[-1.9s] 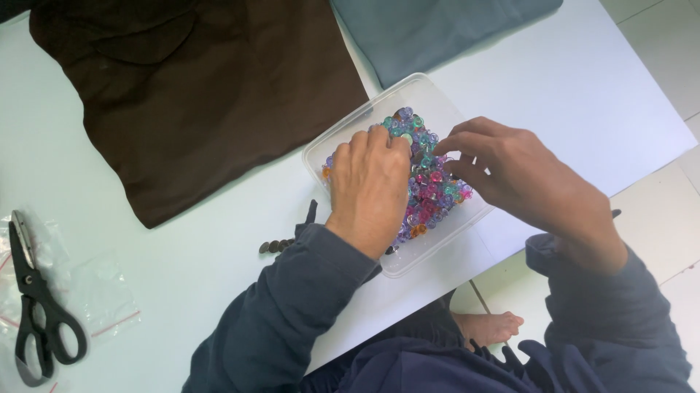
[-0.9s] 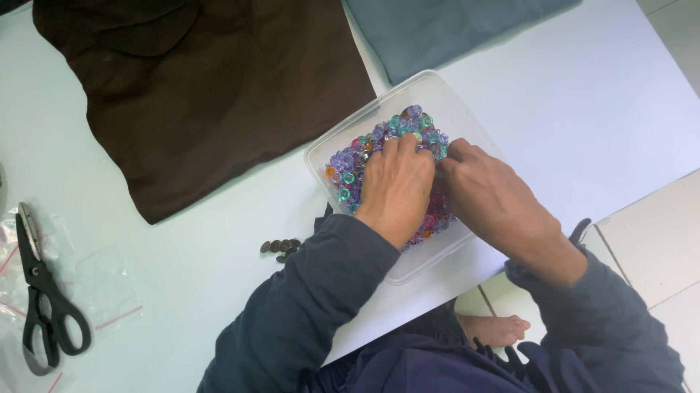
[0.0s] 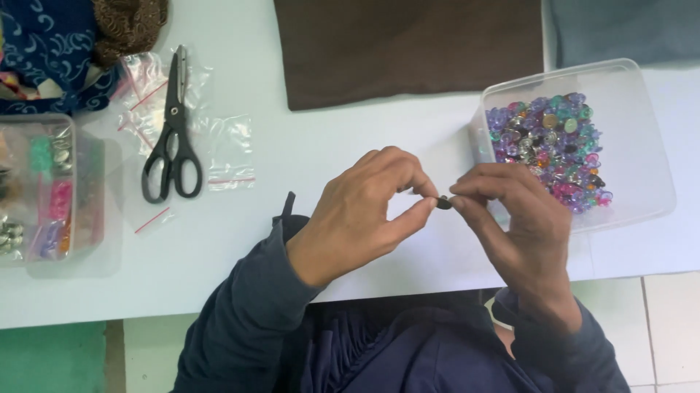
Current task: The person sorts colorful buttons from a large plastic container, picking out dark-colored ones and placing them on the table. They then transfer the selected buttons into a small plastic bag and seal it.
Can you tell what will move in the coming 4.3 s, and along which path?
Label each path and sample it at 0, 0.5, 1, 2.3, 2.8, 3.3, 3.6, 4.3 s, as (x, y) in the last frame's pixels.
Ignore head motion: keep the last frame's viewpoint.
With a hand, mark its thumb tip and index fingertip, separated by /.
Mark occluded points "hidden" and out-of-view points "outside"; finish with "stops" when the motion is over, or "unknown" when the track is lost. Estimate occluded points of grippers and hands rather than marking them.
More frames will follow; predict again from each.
dark round metal button: (444, 202) (378, 185) (419, 190) hidden hidden hidden hidden hidden
dark round metal button: hidden hidden hidden hidden hidden (454, 188) (404, 202) (408, 196)
left hand: (428, 202)/(425, 202) (371, 192)/(370, 189) (412, 184)/(416, 179) (519, 130)/(522, 126) (528, 126)/(529, 122) (445, 192)/(448, 187) (391, 205)/(394, 197) (393, 215)/(396, 203)
right hand: (453, 196)/(460, 192) (386, 183)/(385, 182) (431, 230)/(424, 221) (547, 143)/(548, 135) (556, 130)/(560, 124) (457, 187)/(466, 185) (414, 202)/(413, 198) (417, 196)/(420, 185)

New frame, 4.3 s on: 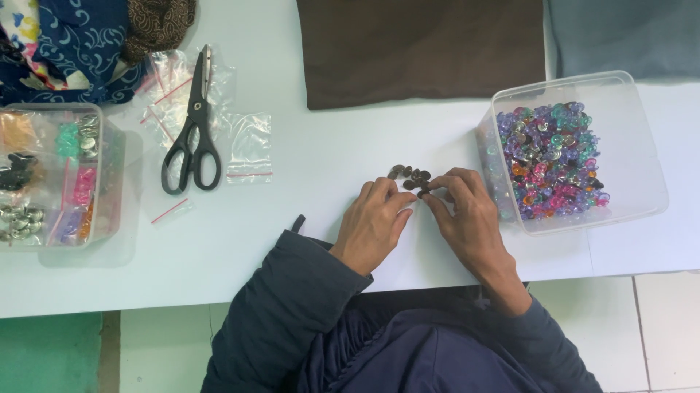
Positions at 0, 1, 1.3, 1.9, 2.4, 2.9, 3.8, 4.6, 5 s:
left hand: (406, 212)/(409, 201) (405, 212)/(410, 191) (406, 212)/(409, 186) (405, 215)/(409, 187) (404, 214)/(408, 188) (477, 201)/(496, 171) (528, 165)/(530, 167) (550, 137)/(591, 128) (524, 125)/(537, 140)
right hand: (430, 195)/(433, 184) (423, 195)/(421, 170) (422, 195)/(423, 167) (418, 194)/(418, 166) (415, 195)/(415, 167) (518, 198)/(516, 175) (590, 195)/(573, 151) (599, 151)/(590, 133) (604, 161)/(583, 152)

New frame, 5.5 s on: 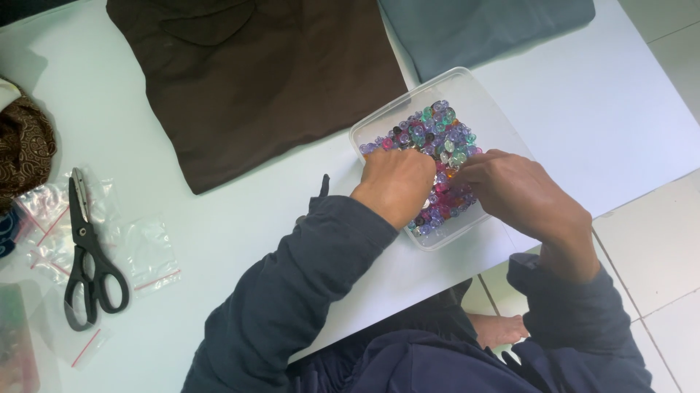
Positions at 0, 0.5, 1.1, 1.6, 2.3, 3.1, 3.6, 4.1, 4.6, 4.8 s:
small clear zip bag with red seal: (150, 254) (150, 254) (150, 254) (150, 254) (150, 254) (162, 259) (204, 271) (270, 265) (298, 277) (300, 277)
dark round metal button: hidden hidden hidden (394, 189) (298, 228) hidden hidden hidden hidden hidden
left hand: (401, 179)/(415, 193) (409, 152)/(409, 150) (409, 156)/(410, 154) (361, 192)/(385, 184) (279, 250)/(291, 233) (147, 326)/(122, 308) (204, 288)/(202, 291) (275, 271)/(271, 289) (311, 293)/(277, 259) (309, 290)/(281, 258)
right hand: (490, 185)/(452, 194) (452, 154)/(443, 151) (450, 157)/(441, 149) (405, 190)/(402, 185) (311, 227)/(306, 217) (182, 283)/(185, 275) (209, 282)/(199, 276) (274, 292)/(284, 273) (296, 275)/(301, 270) (297, 273)/(303, 269)

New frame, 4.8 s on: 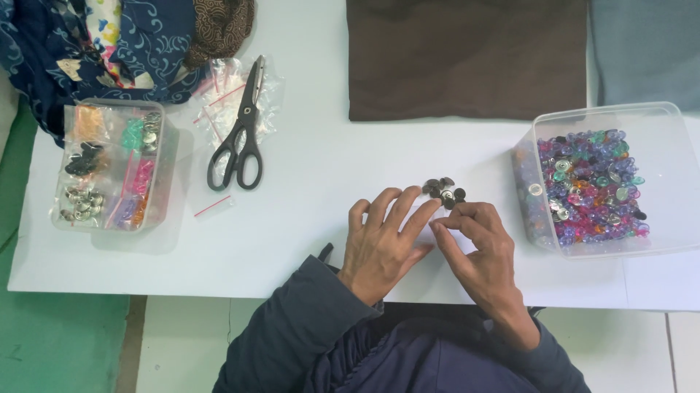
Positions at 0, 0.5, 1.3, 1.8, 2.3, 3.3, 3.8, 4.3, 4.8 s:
small clear zip bag with red seal: (422, 231) (418, 225) (422, 189) (417, 190) (415, 192) (419, 189) (406, 180) (418, 195) (413, 183)
dark round metal button: hidden hidden (464, 203) (465, 185) hidden hidden hidden hidden hidden
left hand: (427, 246)/(438, 203) (437, 237)/(433, 198) (449, 214)/(441, 158) (445, 217)/(432, 159) (434, 213)/(428, 170) (448, 214)/(430, 155) (439, 208)/(410, 142) (443, 212)/(427, 169) (446, 204)/(421, 145)
right hand: (435, 224)/(437, 224) (442, 231)/(437, 223) (470, 204)/(475, 201) (478, 187)/(477, 178) (478, 193)/(475, 186) (480, 189)/(482, 179) (463, 184)/(459, 170) (459, 178)/(456, 173) (457, 204)/(464, 198)

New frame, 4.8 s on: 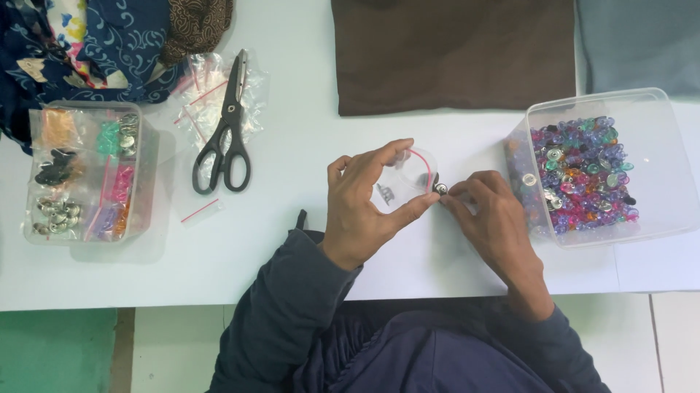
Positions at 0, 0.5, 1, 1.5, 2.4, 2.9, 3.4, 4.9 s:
small clear zip bag with red seal: (402, 181) (405, 198) (399, 178) (401, 193) (396, 183) (400, 187) (387, 178) (394, 187)
left hand: (437, 203)/(409, 143) (431, 213)/(412, 173) (433, 200)/(402, 143) (429, 208)/(410, 169) (427, 202)/(400, 151) (427, 203)/(406, 158) (416, 194)/(386, 146) (425, 201)/(402, 154)
right hand: (448, 199)/(454, 193) (449, 193)/(454, 189) (444, 178)/(440, 165) (438, 186)/(438, 178) (446, 172)/(442, 165) (440, 176)/(438, 168) (439, 172)/(435, 164) (434, 189)/(435, 181)

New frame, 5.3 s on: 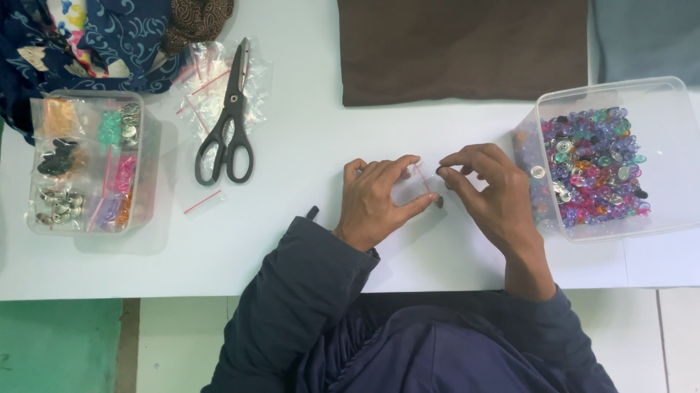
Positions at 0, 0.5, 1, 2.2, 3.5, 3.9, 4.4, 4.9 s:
small clear zip bag with red seal: (408, 187) (402, 180) (411, 187) (401, 177) (435, 146) (439, 154) (440, 150) (446, 147)
dark round metal button: (439, 202) (439, 202) (439, 202) (410, 173) hidden hidden hidden hidden
left hand: (435, 199)/(417, 159) (433, 200)/(406, 146) (436, 201)/(420, 160) (438, 192)/(408, 140) (431, 168)/(421, 161) (428, 183)/(428, 145) (422, 153)/(427, 155) (431, 169)/(431, 172)
right hand: (442, 170)/(443, 162) (453, 190)/(453, 175) (456, 177)/(456, 171) (424, 172)/(425, 156) (443, 156)/(440, 155) (445, 153)/(440, 155) (450, 164)/(458, 128) (450, 170)/(462, 127)

